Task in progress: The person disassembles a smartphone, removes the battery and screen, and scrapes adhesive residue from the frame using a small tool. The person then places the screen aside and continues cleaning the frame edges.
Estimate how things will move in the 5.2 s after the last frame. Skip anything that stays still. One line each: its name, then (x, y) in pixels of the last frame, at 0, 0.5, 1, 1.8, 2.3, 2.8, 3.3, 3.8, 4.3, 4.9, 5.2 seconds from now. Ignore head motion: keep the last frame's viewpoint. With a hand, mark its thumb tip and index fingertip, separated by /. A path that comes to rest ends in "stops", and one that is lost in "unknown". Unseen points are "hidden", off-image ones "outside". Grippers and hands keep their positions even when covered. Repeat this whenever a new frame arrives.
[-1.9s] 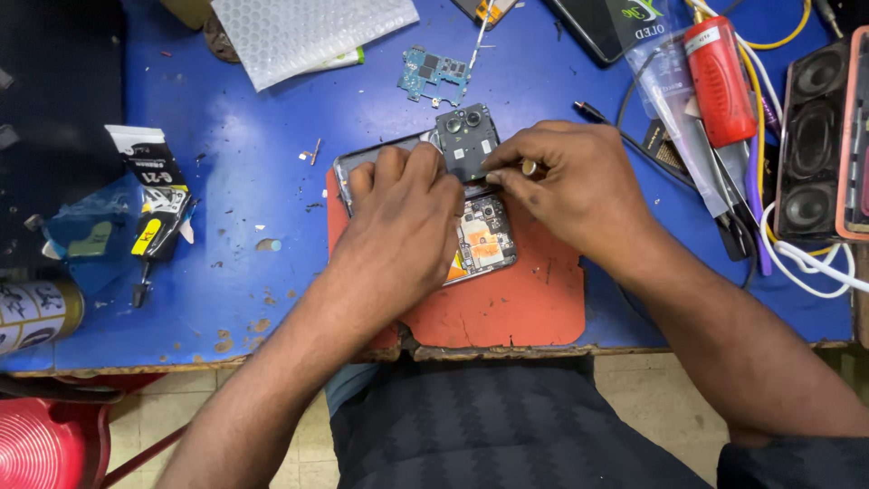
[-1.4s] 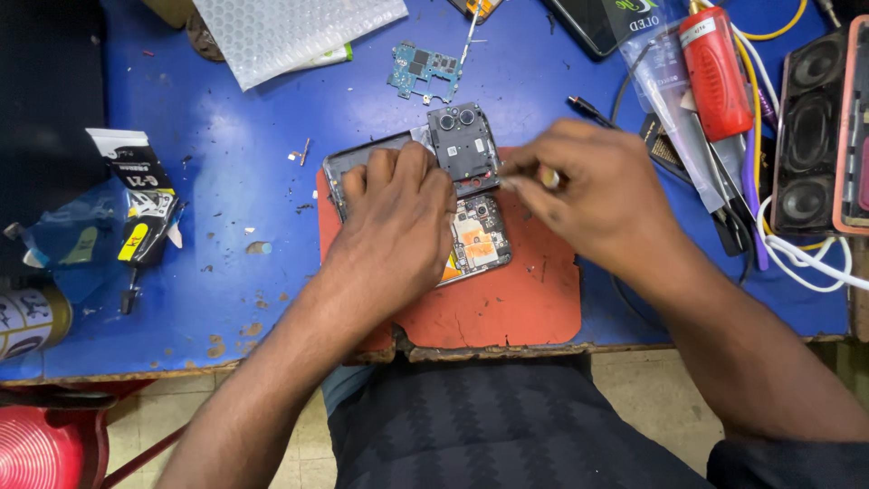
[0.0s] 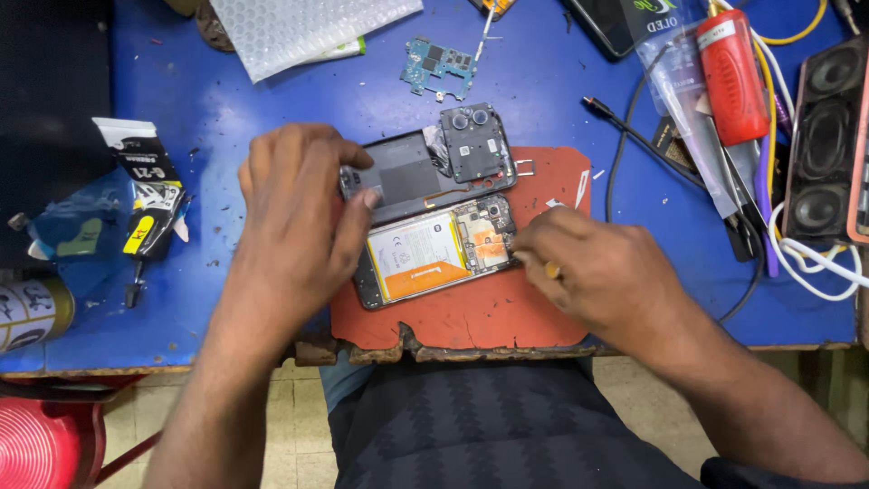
opened smartphone body with battery: (434, 251) (416, 254) (443, 271) (462, 301) (429, 272) (424, 280) (435, 281) (435, 281) (435, 281) (440, 290) (439, 290)
gold precision screwdriver: (551, 270) (566, 260) (583, 248) (619, 240) (613, 217) (534, 240) (579, 222) (545, 235) (519, 235) (512, 240) (508, 243)
left hand: (368, 199)/(359, 159) (385, 316)/(342, 251) (427, 346)/(373, 288) (438, 347)/(482, 273) (449, 320)/(420, 239) (443, 324)/(416, 246) (434, 257)/(450, 237) (405, 172)/(393, 160) (467, 91)/(464, 92) (478, 246)/(485, 222) (471, 245)/(480, 222)
right hand: (522, 261)/(526, 247) (427, 187)/(452, 170) (528, 238)/(535, 226) (609, 232)/(598, 175) (603, 217)/(654, 189) (520, 252)/(541, 216) (556, 235)/(600, 191) (523, 245)/(545, 203) (542, 235)/(499, 221) (544, 245)/(500, 226) (545, 247)/(500, 224)

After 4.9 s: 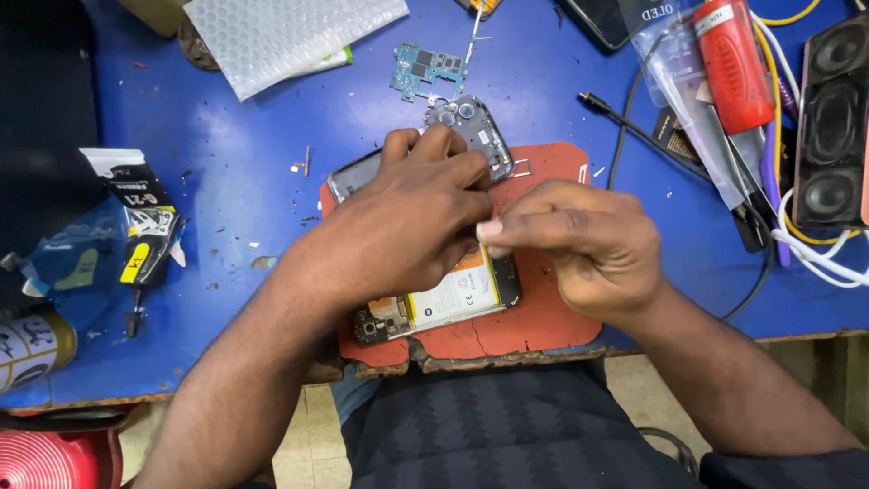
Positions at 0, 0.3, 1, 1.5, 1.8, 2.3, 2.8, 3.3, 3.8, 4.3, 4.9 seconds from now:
opened smartphone body with battery: (437, 295) (437, 295) (433, 294) (424, 285) (424, 285) (424, 285) (429, 293) (429, 279) (439, 285) (430, 289) (429, 290)
gold precision screwdriver: (505, 241) (502, 243) (514, 236) (532, 219) (524, 240) (516, 233) (509, 227) (511, 225) (514, 223) (517, 220) (523, 243)
left hand: (474, 248)/(479, 224) (467, 248)/(475, 224) (470, 248)/(471, 235) (409, 185)/(420, 168) (402, 184)/(410, 161) (452, 224)/(459, 187) (471, 250)/(493, 207) (472, 235)/(481, 197) (475, 239)/(500, 196) (481, 248)/(493, 213) (473, 242)/(475, 218)
right hand: (539, 243)/(491, 227) (541, 246)/(491, 225) (535, 229)/(518, 199) (529, 216)/(521, 178) (510, 240)/(493, 222) (543, 241)/(491, 229) (547, 223)/(498, 206) (539, 217)/(493, 202) (550, 225)/(497, 195) (546, 215)/(519, 182) (528, 237)/(516, 208)

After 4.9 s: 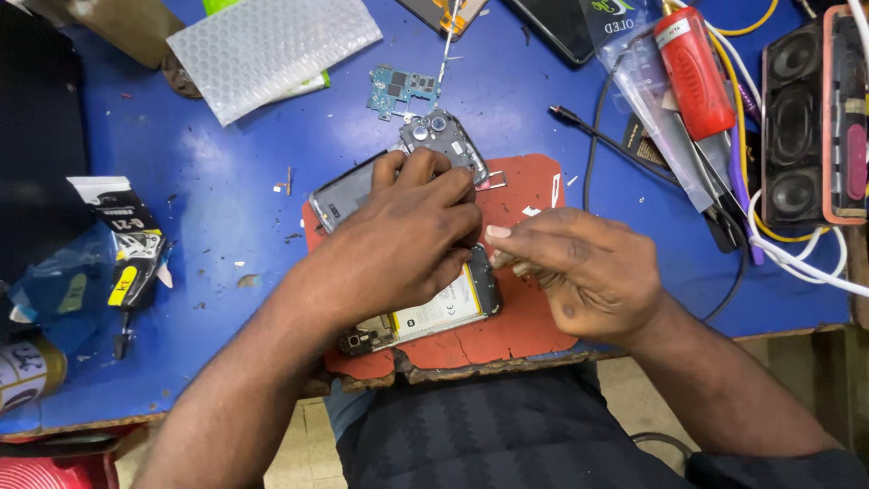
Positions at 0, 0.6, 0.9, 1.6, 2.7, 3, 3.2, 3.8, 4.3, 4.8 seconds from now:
gold precision screwdriver: (511, 262) (513, 270) (506, 269) hidden (519, 273) (516, 280) (505, 297) hidden hidden hidden
left hand: (463, 262)/(464, 239) (459, 263)/(460, 241) (460, 260)/(459, 243) (461, 261)/(460, 241) (460, 257)/(467, 241) (406, 193)/(392, 174) (399, 194)/(386, 176) (468, 280)/(476, 254) (470, 281)/(477, 263) (464, 281)/(472, 263)
right hand: (516, 256)/(501, 230) (516, 295)/(491, 290) (529, 291)/(483, 287) (539, 285)/(489, 276) (540, 269)/(538, 248) (526, 274)/(514, 257) (501, 322)/(489, 310) (525, 305)/(496, 301) (524, 295)/(497, 304) (515, 290)/(490, 292)

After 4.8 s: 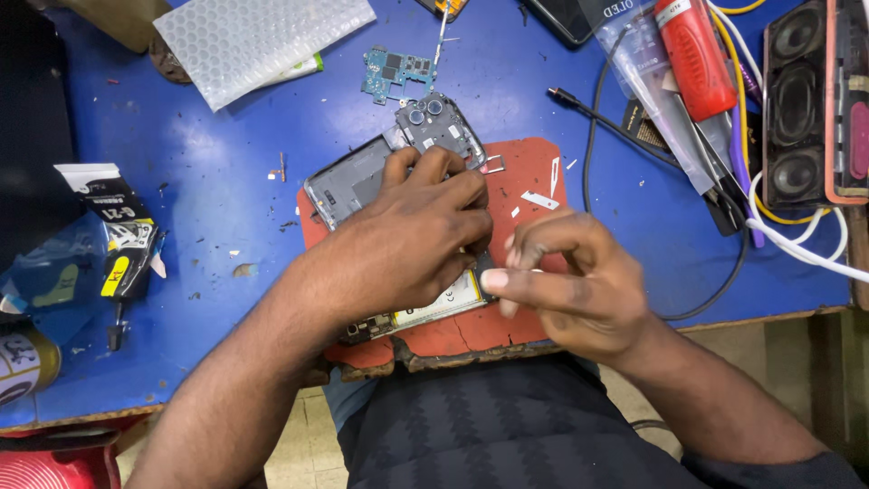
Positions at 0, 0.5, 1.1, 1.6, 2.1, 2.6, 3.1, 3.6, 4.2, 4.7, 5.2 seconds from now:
opened smartphone body with battery: (418, 306) (422, 290) (422, 290) (425, 290) (426, 292) (426, 292) (428, 292) (411, 279) stops
gold precision screwdriver: hidden (525, 275) (523, 297) (522, 297) (521, 297) (520, 297) (538, 305) (520, 283) (504, 291) (515, 317) (509, 310)
left hand: (463, 263)/(472, 244) (481, 270)/(488, 251) (391, 178)/(380, 152) (482, 278)/(488, 269) (486, 280)/(482, 261) (478, 280)/(482, 261) (480, 283)/(481, 262) (467, 265)/(478, 253) (387, 175)/(375, 154) (384, 181)/(371, 153) (392, 154)/(362, 149)
right hand: (517, 273)/(490, 278) (547, 276)/(546, 263) (509, 311)/(508, 303) (525, 315)/(501, 316) (520, 307)/(501, 313) (510, 309)/(495, 308) (514, 307)/(497, 310) (554, 280)/(549, 274) (535, 289)/(514, 284) (494, 350)/(490, 337) (502, 330)/(484, 328)

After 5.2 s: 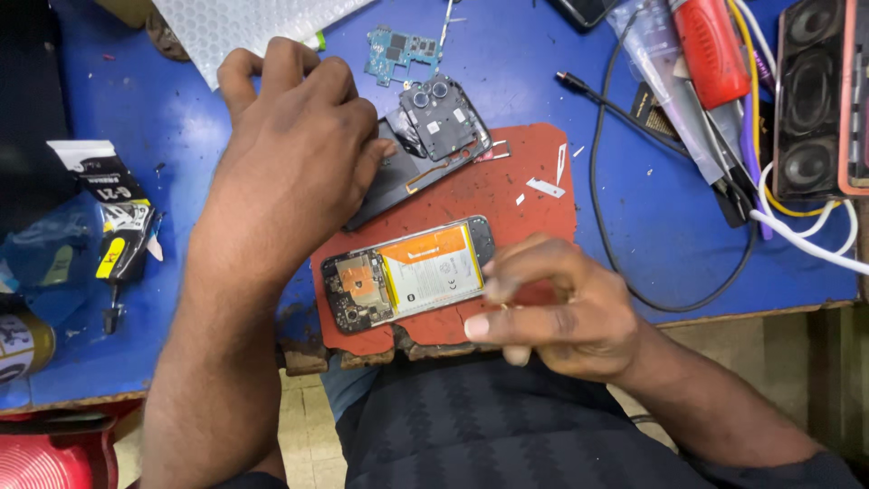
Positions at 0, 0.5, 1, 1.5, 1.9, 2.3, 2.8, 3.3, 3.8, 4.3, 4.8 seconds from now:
gold precision screwdriver: (508, 307) (508, 302) (508, 298) (508, 293) (494, 280) (489, 251) (487, 252) (486, 253) (480, 244) (469, 240) (481, 240)
left hand: (391, 146)/(360, 141) (466, 260)/(475, 230) (465, 261)/(471, 229) (461, 263)/(465, 234) (463, 287)/(480, 252) (411, 171)/(412, 156) (390, 154)/(364, 140) (386, 143)/(354, 138) (455, 250)/(456, 220) (465, 241)/(461, 215) (457, 243)/(461, 217)
right hand: (500, 327)/(482, 325) (501, 310)/(484, 316) (504, 315)/(484, 318) (504, 305)/(479, 307) (535, 284)/(511, 282) (514, 245)/(508, 226) (520, 245)/(496, 228) (490, 282)/(470, 273) (512, 261)/(479, 258) (514, 262)/(474, 265) (521, 258)/(471, 258)

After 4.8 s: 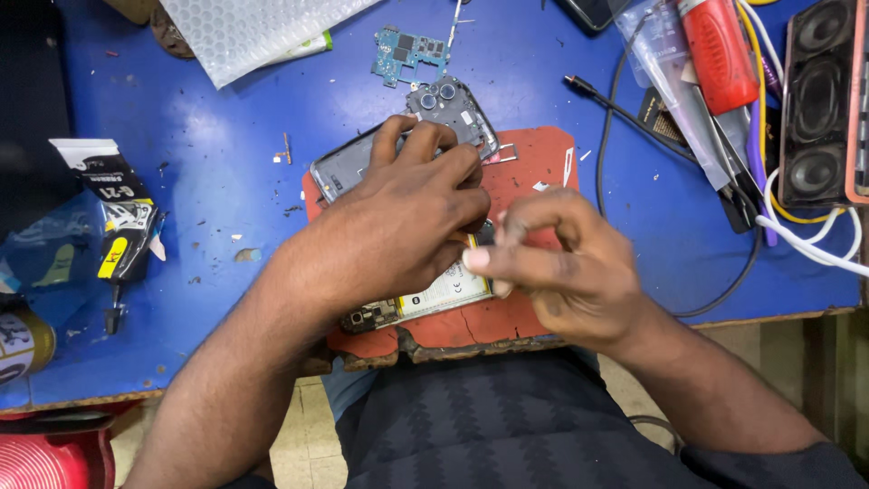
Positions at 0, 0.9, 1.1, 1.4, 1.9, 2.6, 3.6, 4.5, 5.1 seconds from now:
opened smartphone body with battery: (421, 291) (425, 278) (425, 278) (425, 278) (425, 278) (430, 289) (424, 277) (448, 269) (455, 271)
gold precision screwdriver: (490, 243) (515, 243) (525, 216) (524, 218) hidden hidden (570, 190) (629, 135) (629, 135)
small scalpel blade: (542, 186) (542, 186) (542, 186) (542, 186) (542, 186) (542, 186) (542, 186) (535, 198) (528, 230)
left hand: (463, 246)/(468, 219) (485, 258)/(492, 239) (413, 167)/(413, 148) (404, 160)/(390, 137) (457, 206)/(449, 189) (476, 227)/(471, 215) (411, 164)/(412, 153) (475, 300)/(471, 208) (480, 312)/(462, 226)
right hand: (527, 261)/(480, 260) (546, 234)/(540, 217) (552, 211)/(534, 184) (531, 212)/(522, 184) (527, 225)/(495, 224) (526, 228)/(490, 224) (577, 196)/(563, 157) (550, 206)/(561, 191) (536, 236)/(536, 223)

